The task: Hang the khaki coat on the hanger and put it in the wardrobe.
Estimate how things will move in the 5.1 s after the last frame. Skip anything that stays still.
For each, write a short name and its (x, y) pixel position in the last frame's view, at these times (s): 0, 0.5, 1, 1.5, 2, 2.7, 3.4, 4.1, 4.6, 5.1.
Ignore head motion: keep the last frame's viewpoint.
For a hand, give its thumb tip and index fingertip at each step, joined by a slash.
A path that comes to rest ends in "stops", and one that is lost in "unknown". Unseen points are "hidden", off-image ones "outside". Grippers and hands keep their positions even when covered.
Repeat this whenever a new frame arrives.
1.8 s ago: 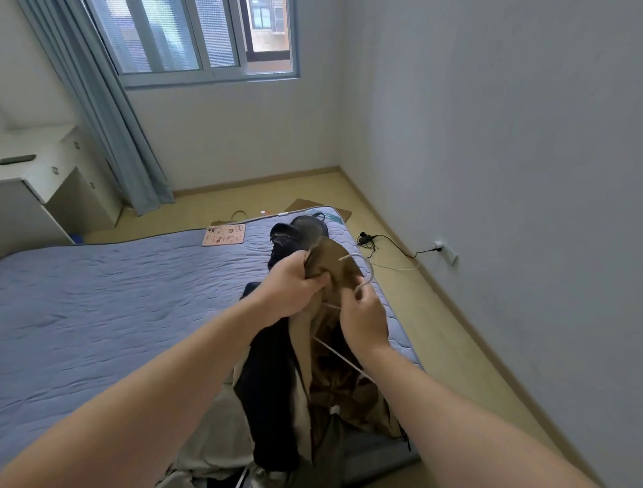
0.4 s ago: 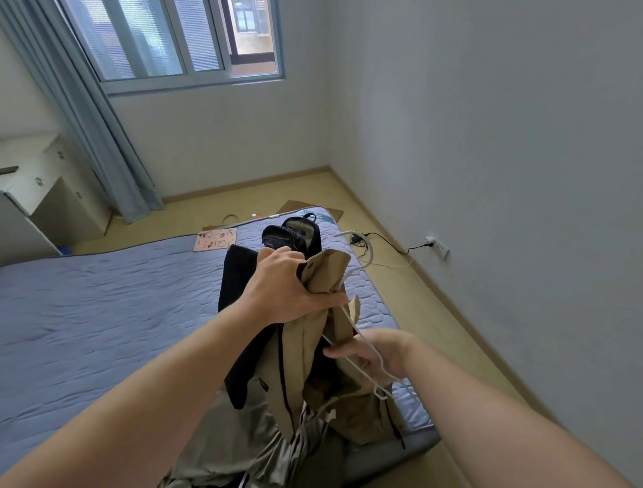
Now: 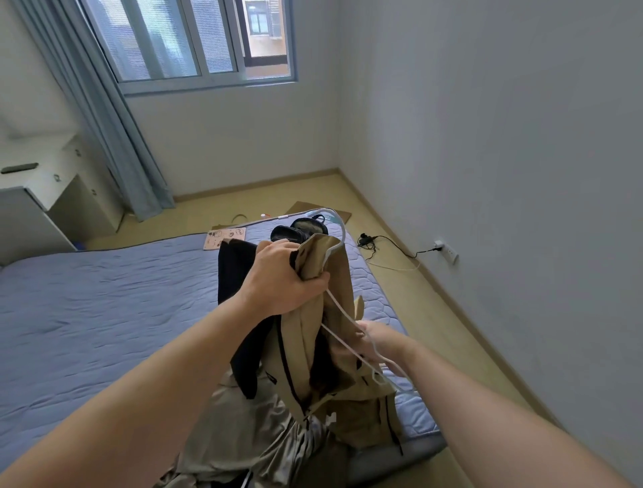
khaki and black coat: (306, 347) (310, 340) (321, 346) (292, 339) (274, 334) (288, 317) (291, 311) (410, 327) outside hidden
white wire hanger: (334, 302) (313, 300) (329, 301) (306, 276) (266, 261) (264, 250) (285, 184) (480, 181) outside hidden
left hand: (326, 269)/(308, 275) (310, 274)/(307, 237) (328, 286)/(333, 242) (302, 254)/(295, 257) (261, 240)/(254, 242) (267, 235)/(249, 226) (282, 217)/(286, 214) (407, 224)/(429, 176) outside unknown
right hand: (331, 343)/(334, 345) (386, 278)/(389, 278) (353, 278)/(322, 250) (347, 298)/(356, 304) (345, 265)/(338, 277) (328, 184)/(342, 210) (373, 243)/(361, 237) (486, 250)/(493, 259) outside unknown

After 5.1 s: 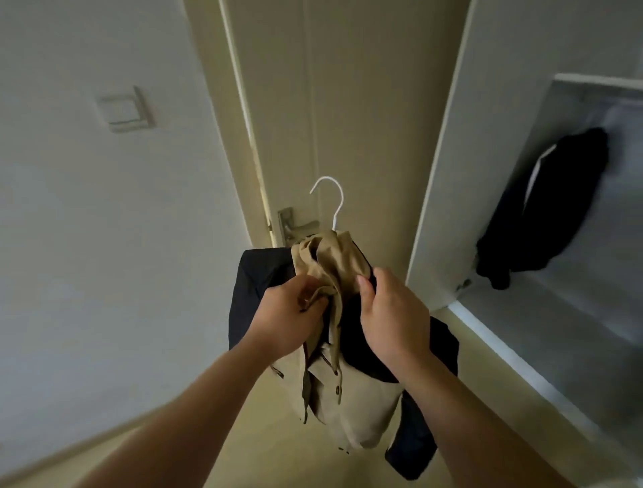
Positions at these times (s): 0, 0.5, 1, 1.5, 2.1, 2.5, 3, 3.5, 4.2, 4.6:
khaki and black coat: (337, 347) (472, 284) (581, 259) outside outside outside outside outside outside outside
white wire hanger: (335, 226) (509, 204) outside outside outside outside outside outside stops
left hand: (323, 297)/(326, 288) (479, 248)/(486, 243) (595, 225)/(609, 223) outside outside outside outside outside outside outside
right hand: (358, 277)/(366, 289) (518, 240)/(520, 248) outside outside outside outside outside outside (621, 272)/(628, 271) outside

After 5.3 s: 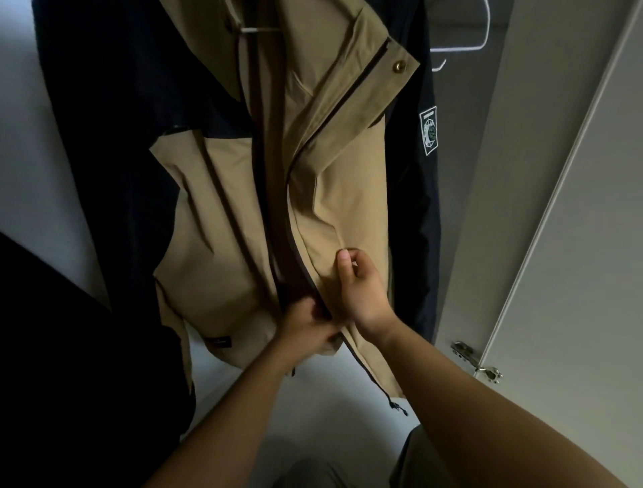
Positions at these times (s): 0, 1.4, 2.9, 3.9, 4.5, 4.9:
khaki and black coat: (276, 161) (293, 182) (282, 183) (288, 194) (289, 209) (299, 223)
left hand: (347, 317)/(337, 307) (320, 337)/(319, 356) (339, 361)/(337, 366) (326, 351)/(331, 362) (302, 368)/(300, 367) (326, 382)/(323, 384)
right hand: (342, 249)/(332, 258) (326, 365)/(348, 381) (338, 393)/(338, 393) (337, 386)/(342, 388) (349, 390)/(349, 396) (363, 385)/(362, 386)

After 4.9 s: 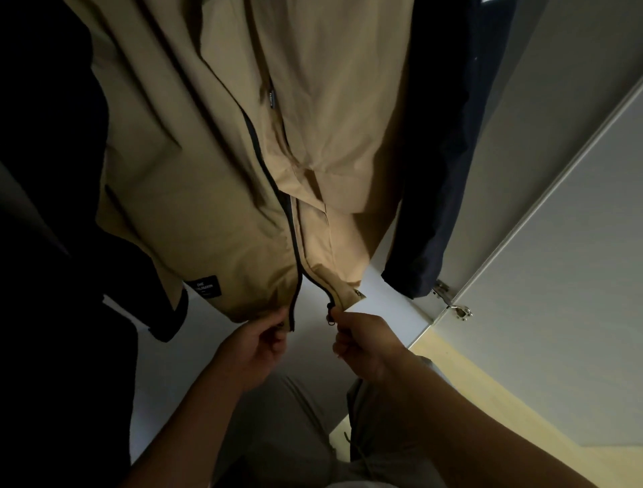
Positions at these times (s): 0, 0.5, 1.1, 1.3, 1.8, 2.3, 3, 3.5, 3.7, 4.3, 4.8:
khaki and black coat: (266, 121) (254, 120) (252, 115) (250, 113) (258, 117) (261, 118) (257, 129) (266, 126) (268, 123) (263, 132) (266, 119)
left hand: (288, 316)/(284, 317) (306, 298)/(308, 297) (304, 298)/(299, 287) (310, 301)/(299, 287) (308, 313)/(299, 317) (306, 334)/(297, 337) (277, 335)/(280, 345) (268, 324)/(264, 322) (277, 312)/(270, 312) (261, 308)/(245, 330) (264, 289)/(256, 297)
right hand: (329, 320)/(328, 320) (321, 317)/(321, 320) (315, 320)/(318, 323) (317, 317)/(320, 320) (315, 324)/(320, 328) (308, 335)/(310, 339) (289, 340)/(292, 350) (283, 297)/(282, 311) (284, 318)/(280, 324) (264, 284)/(264, 292) (267, 295)/(257, 298)

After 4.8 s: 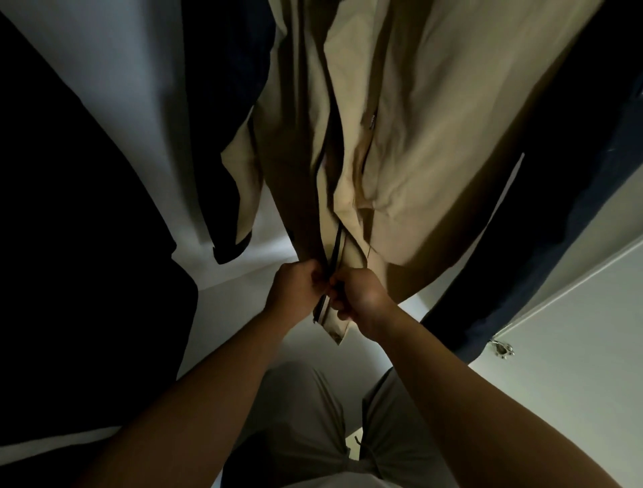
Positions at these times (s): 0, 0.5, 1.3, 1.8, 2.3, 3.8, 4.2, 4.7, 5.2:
khaki and black coat: (372, 126) (372, 115) (380, 108) (358, 82) (382, 42) (410, 28) (423, 13) (386, 38) (373, 66)
left hand: (327, 280)/(322, 285) (337, 269)/(325, 267) (339, 269)/(325, 267) (333, 262)/(314, 261) (391, 123)/(355, 99) outside outside (357, 159)/(337, 153) (335, 236)/(330, 213)
right hand: (337, 285)/(327, 285) (343, 254)/(342, 263) (392, 199)/(387, 222) (400, 194)/(401, 192) (405, 120)/(404, 118) outside outside (348, 217)/(371, 213) (319, 252)/(344, 241)

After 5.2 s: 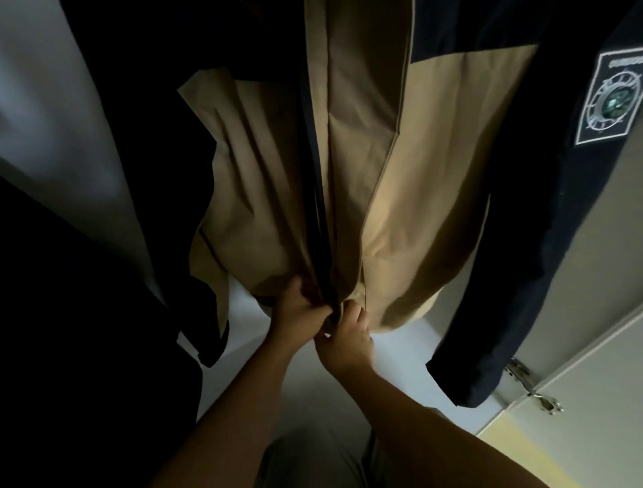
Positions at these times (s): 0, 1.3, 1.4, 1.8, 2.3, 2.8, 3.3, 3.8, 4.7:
khaki and black coat: (342, 136) (365, 175) (362, 176) (366, 173) (366, 168) (356, 153) (360, 164) (350, 171) (337, 156)
left hand: (329, 307)/(320, 284) (358, 364)/(356, 365) (345, 364)/(350, 361) (368, 351)/(369, 347) (359, 265)/(359, 273) (345, 269)/(349, 280) (363, 280)/(357, 288) (315, 179)/(327, 186) (273, 95)/(252, 96)
right hand: (316, 323)/(343, 307) (396, 345)/(376, 365) (389, 345)/(379, 344) (393, 341)/(384, 354) (387, 317)/(374, 328) (389, 306)/(400, 311) (341, 301)/(346, 306) (327, 293)/(339, 297) (295, 200)/(323, 200)

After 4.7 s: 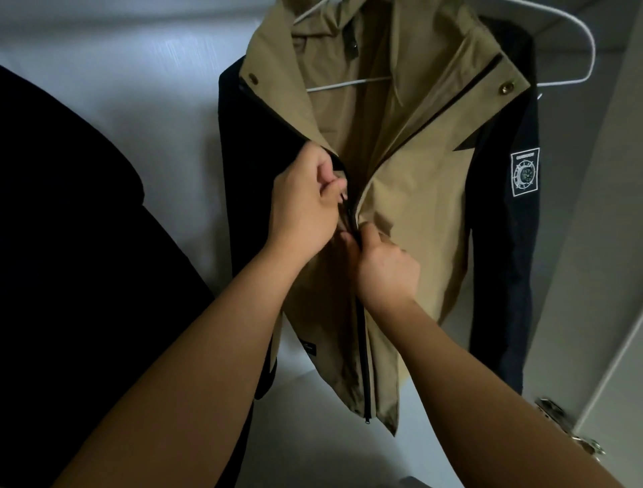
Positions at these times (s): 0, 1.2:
left hand: (340, 177)/(334, 178) (333, 185)/(317, 147)
right hand: (345, 234)/(362, 236) (340, 205)/(356, 211)

